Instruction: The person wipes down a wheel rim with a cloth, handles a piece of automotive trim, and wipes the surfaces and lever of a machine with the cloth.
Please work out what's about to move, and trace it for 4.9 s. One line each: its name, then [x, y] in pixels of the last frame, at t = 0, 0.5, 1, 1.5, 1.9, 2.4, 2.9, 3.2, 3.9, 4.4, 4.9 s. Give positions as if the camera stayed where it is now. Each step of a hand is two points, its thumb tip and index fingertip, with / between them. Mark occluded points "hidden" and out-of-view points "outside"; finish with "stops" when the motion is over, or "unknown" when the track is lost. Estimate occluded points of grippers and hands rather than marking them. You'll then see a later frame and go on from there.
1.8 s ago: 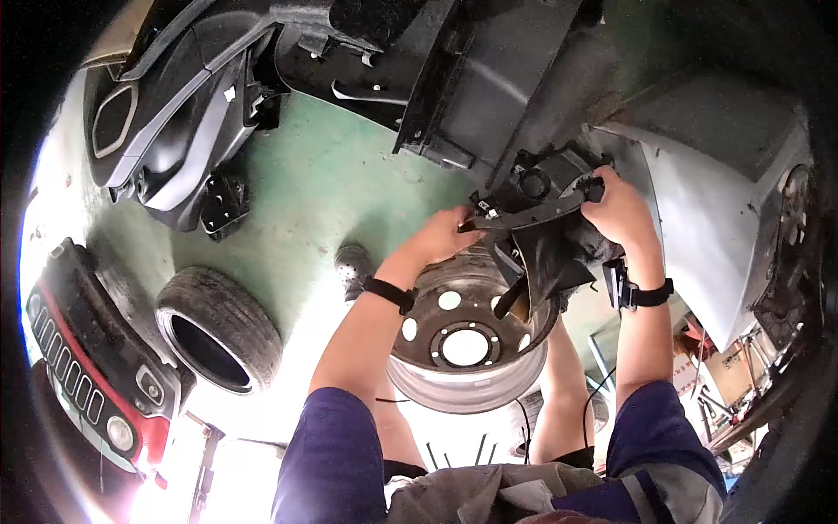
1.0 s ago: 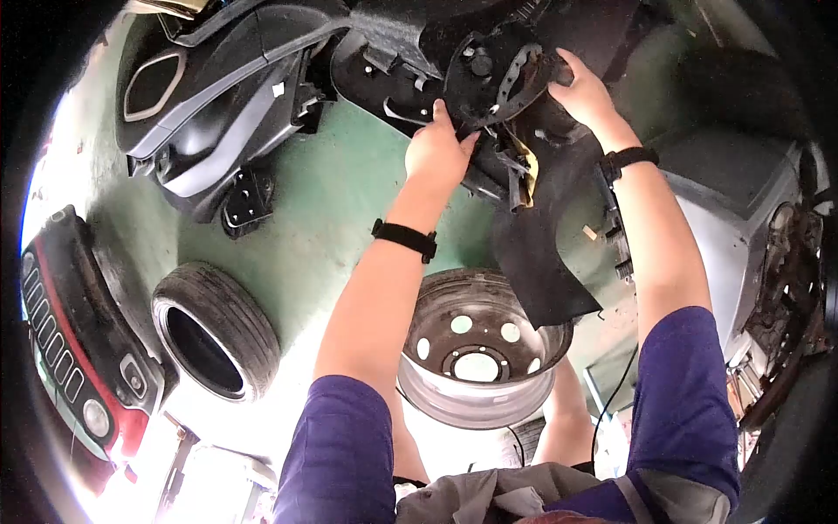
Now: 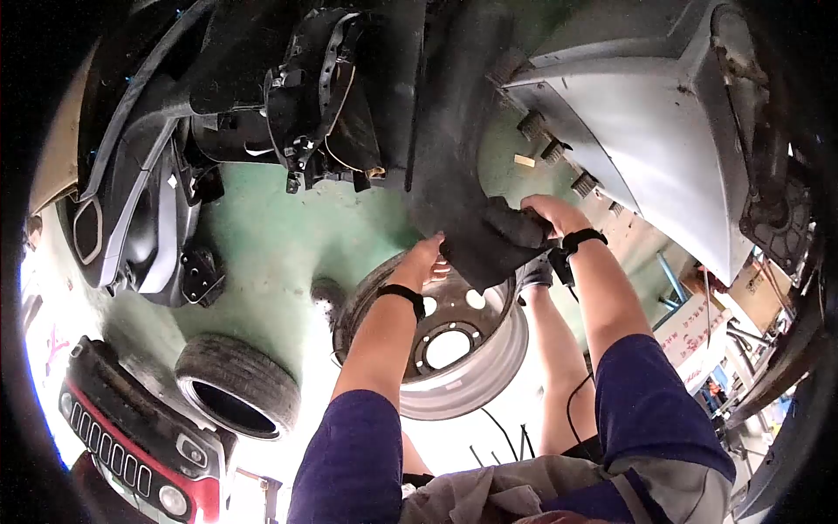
curved dark felt liner: [452, 164] [450, 188] [464, 183] [449, 168] [431, 139] [465, 34] [457, 65] [457, 65] [457, 65] [457, 65] hidden
gray cloth: [516, 223] [543, 207] [575, 191] [575, 232] [527, 203] [490, 139] [476, 136] [492, 170] [511, 327] [528, 390] [539, 358]
left hand: [440, 232]/[445, 250] [467, 238]/[462, 256] [496, 237]/[501, 258] [479, 242]/[479, 246] [460, 215]/[459, 209] [462, 113]/[455, 108] [441, 134]/[437, 134] [422, 241]/[422, 237] [479, 413]/[464, 401] [480, 417]/[455, 403] [489, 399]/[469, 396]
right hand: [524, 204]/[525, 212] [548, 184]/[546, 192] [585, 173]/[581, 180] [580, 222]/[583, 227] [536, 190]/[528, 194] [495, 112]/[486, 100] [477, 119]/[475, 111] [518, 157]/[505, 146] [540, 311]/[521, 303] [559, 381]/[538, 375] [557, 366]/[540, 336]

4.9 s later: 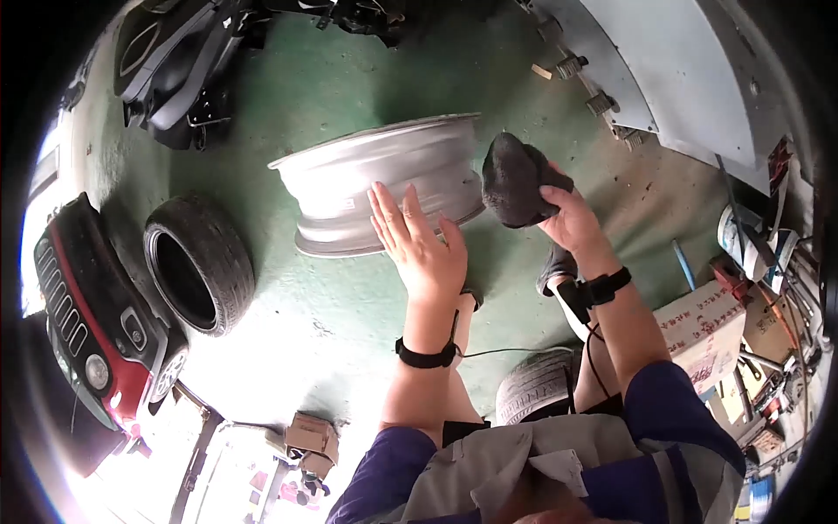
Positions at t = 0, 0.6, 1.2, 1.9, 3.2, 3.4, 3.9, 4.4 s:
gray cloth: [519, 181] [462, 137] [434, 130] [438, 167] [359, 199] [340, 207] [399, 177] [422, 175]
silver steel wheel rim: [382, 183] [378, 183] [378, 177] [353, 176] [339, 185] stops
left hand: [438, 219]/[409, 186] [441, 205]/[408, 166] [429, 208]/[401, 169] [397, 205]/[365, 177] [327, 227]/[299, 202] [344, 222]/[311, 198] [324, 221]/[298, 203] [329, 215]/[303, 198]
right hand: [542, 191]/[523, 155] [474, 194]/[459, 165] [444, 182]/[431, 141] [441, 192]/[432, 164] [383, 202]/[358, 188] [371, 223]/[347, 214] [422, 192]/[405, 175] [434, 186]/[418, 172]

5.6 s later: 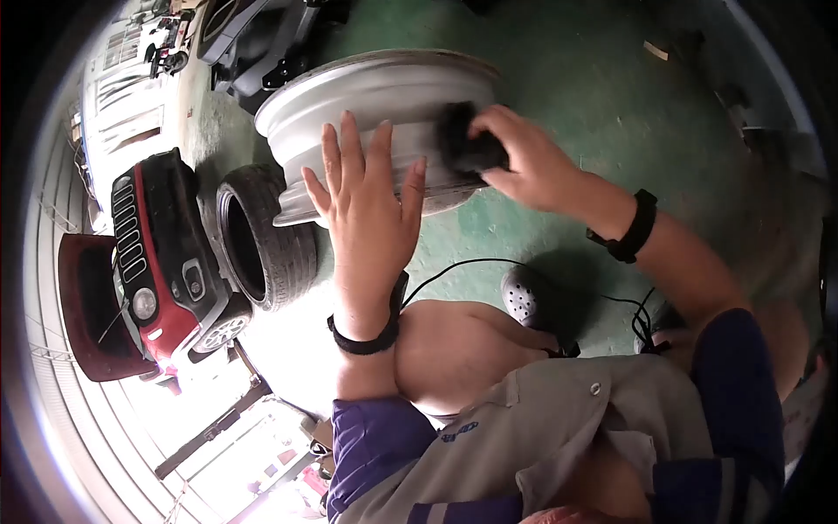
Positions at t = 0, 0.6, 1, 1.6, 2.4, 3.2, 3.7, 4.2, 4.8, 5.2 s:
gray cloth: [467, 141] [501, 103] [430, 134] [431, 130] [416, 99] [356, 103] [443, 106] [462, 127] [399, 131] [381, 136]
silver steel wheel rim: [386, 138] [369, 141] [362, 145] [356, 145] [356, 149] [353, 151] [350, 149] [358, 145] [346, 149] [347, 148]
left hand: [401, 168]/[375, 132] [381, 170]/[341, 139] [349, 169]/[309, 145] [340, 169]/[301, 144] [364, 157]/[331, 123] [325, 159]/[293, 136] [325, 154]/[301, 133] [326, 156]/[308, 132] [318, 154]/[297, 133] [325, 155]/[303, 133]
right hand: [486, 172]/[471, 131] [506, 114]/[492, 88] [458, 147]/[428, 129] [453, 140]/[427, 122] [431, 113]/[406, 89] [390, 118]/[349, 96] [448, 125]/[427, 95] [450, 130]/[455, 110] [414, 151]/[403, 123] [403, 148]/[380, 123]

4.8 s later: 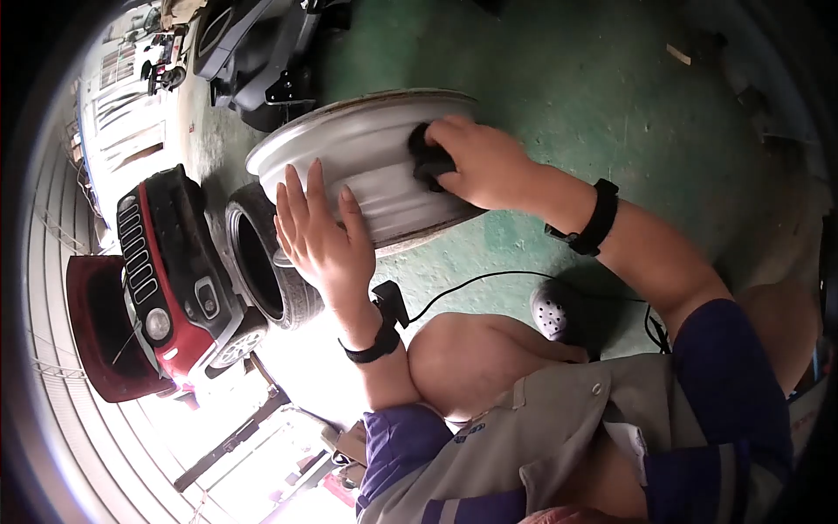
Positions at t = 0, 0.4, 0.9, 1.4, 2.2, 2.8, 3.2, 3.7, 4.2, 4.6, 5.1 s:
gray cloth: [429, 155] [412, 162] [463, 200] [533, 137] [759, 75] [761, 68] [744, 97] [770, 106] hidden hidden hidden
silver steel wheel rim: [369, 173] [370, 172] [373, 171] [368, 171] [393, 171] stops
left hand: [344, 188]/[316, 164] [352, 189]/[323, 164] [370, 196]/[334, 170] [410, 213]/[366, 172] [749, 177]/[714, 65] [681, 2]/[708, 22] unknown
right hand: [448, 177]/[434, 145] [437, 175]/[410, 148] [482, 212]/[458, 189] [536, 100]/[504, 79] unknown

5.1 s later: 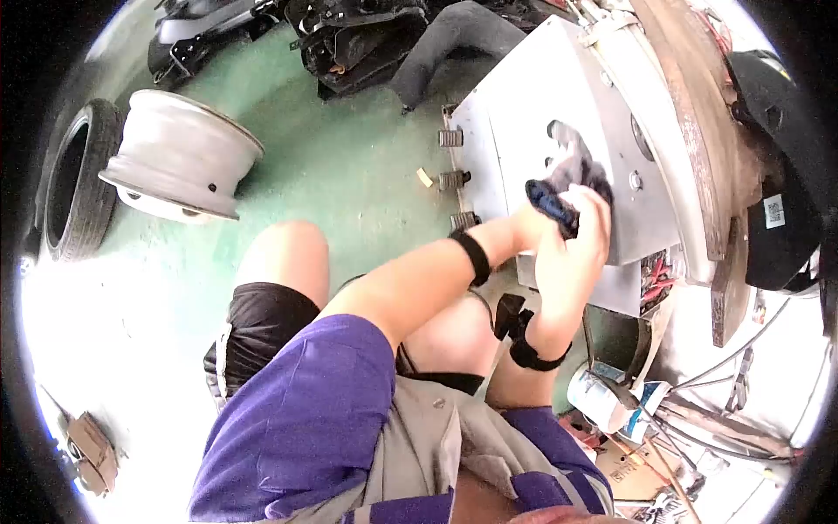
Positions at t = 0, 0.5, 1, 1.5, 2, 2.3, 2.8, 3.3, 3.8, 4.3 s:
gray cloth: [570, 183] [540, 207] [559, 173] [578, 185] [565, 204] [574, 138] [598, 145] [587, 167] [564, 115] [555, 127]
left hand: [574, 254]/[588, 229] [558, 240]/[559, 216] [565, 181]/[552, 116] [577, 183]/[573, 120] [562, 240]/[564, 186] [568, 165]/[576, 115] [583, 171]/[602, 138] [574, 183]/[588, 147] [563, 135]/[561, 93] [554, 146]/[547, 108]
right hand: [559, 218]/[570, 195] [556, 210]/[562, 196] [568, 237]/[572, 235] [591, 233]/[613, 225] [579, 240]/[573, 207] [564, 204]/[559, 178] [581, 212]/[580, 191] [568, 232]/[565, 207] [558, 179]/[559, 156] [554, 179]/[550, 155]

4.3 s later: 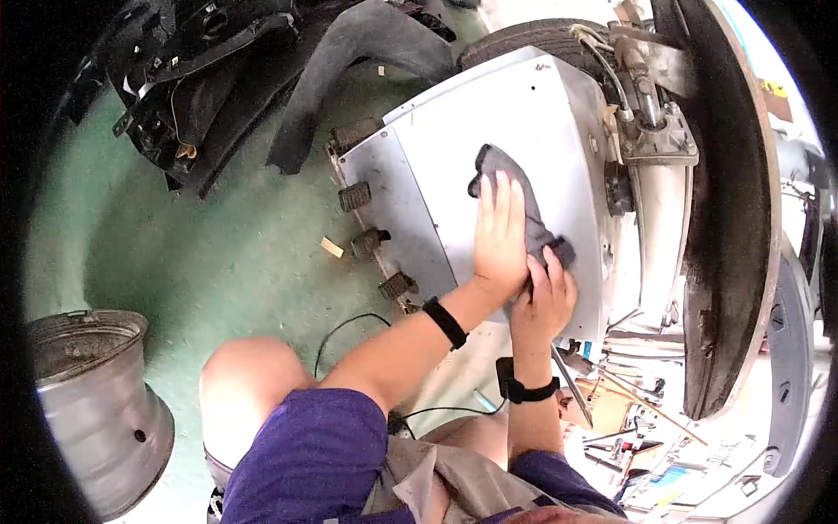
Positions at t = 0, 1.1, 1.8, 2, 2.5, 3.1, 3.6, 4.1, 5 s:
gray cloth: [526, 210] [522, 161] [518, 188] [516, 154] [488, 213] [464, 206] [469, 221] [460, 157] [528, 257]
left hand: [520, 227]/[514, 182] [513, 177]/[506, 119] [517, 211]/[508, 154] [512, 161]/[507, 100] [485, 220]/[465, 171] [462, 212]/[432, 167] [472, 233]/[446, 195] [457, 160]/[429, 119] [516, 259]/[505, 217]
right hand: [534, 280]/[531, 257] [527, 233]/[535, 201] [527, 275]/[528, 251] [530, 238]/[525, 206] [502, 270]/[502, 253] [490, 258]/[485, 241] [488, 275]/[492, 258] [495, 204]/[488, 184] [534, 304]/[541, 288]

